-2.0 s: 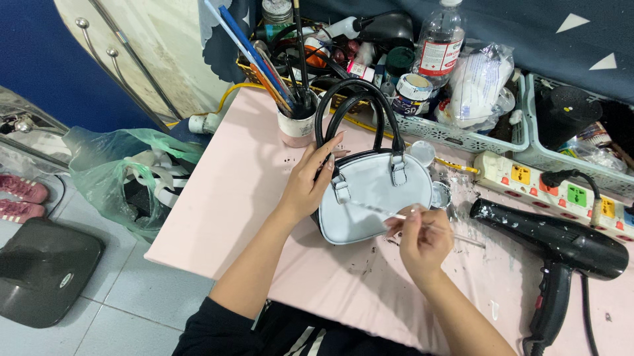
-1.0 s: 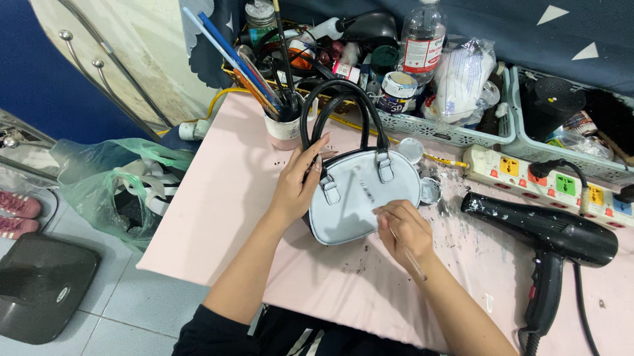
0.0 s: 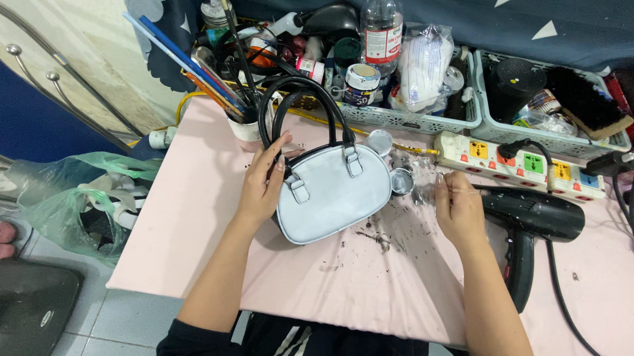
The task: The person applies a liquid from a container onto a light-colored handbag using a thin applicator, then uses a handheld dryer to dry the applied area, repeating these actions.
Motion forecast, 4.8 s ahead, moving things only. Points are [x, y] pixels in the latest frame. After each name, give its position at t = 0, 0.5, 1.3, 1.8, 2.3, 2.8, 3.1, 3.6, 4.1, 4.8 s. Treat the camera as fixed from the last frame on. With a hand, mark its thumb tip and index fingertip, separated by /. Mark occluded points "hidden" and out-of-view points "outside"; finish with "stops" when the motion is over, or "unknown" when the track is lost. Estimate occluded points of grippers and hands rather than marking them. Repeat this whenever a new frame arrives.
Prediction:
thin paintbrush: [452, 191] [469, 189] [429, 199] [429, 202] [401, 229] [407, 227] [437, 224] [442, 189] [478, 203] [437, 220]
right hand: [437, 180]/[441, 186] [484, 177]/[482, 186] [427, 191]/[429, 195] [426, 193]/[428, 198] [393, 215]/[404, 227] [397, 213]/[409, 222] [427, 215]/[432, 221] [426, 182]/[430, 186] [471, 187]/[469, 193] [420, 203]/[426, 206]

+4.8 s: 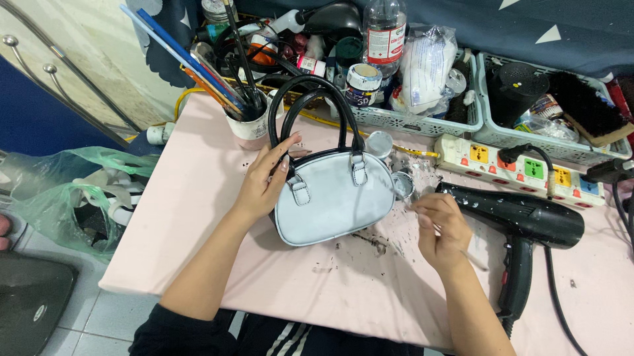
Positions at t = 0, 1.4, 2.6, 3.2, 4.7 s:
thin paintbrush: [439, 228] [447, 233] [442, 236] [455, 240] [448, 195]
right hand: [422, 210]/[428, 214] [427, 207]/[436, 219] [428, 214]/[434, 221] [436, 217]/[440, 227] [439, 188]/[442, 194]

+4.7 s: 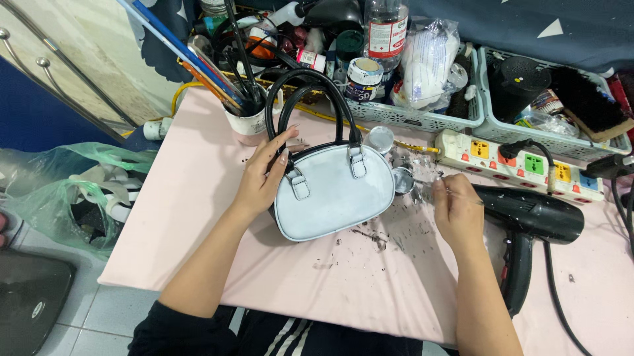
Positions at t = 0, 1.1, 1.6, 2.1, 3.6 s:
thin paintbrush: [448, 192] [455, 195] [475, 230] [421, 231] [438, 234]
right hand: [439, 184]/[441, 191] [441, 185]/[440, 191] [466, 210]/[465, 216] [412, 218]/[419, 224] [429, 214]/[432, 226]

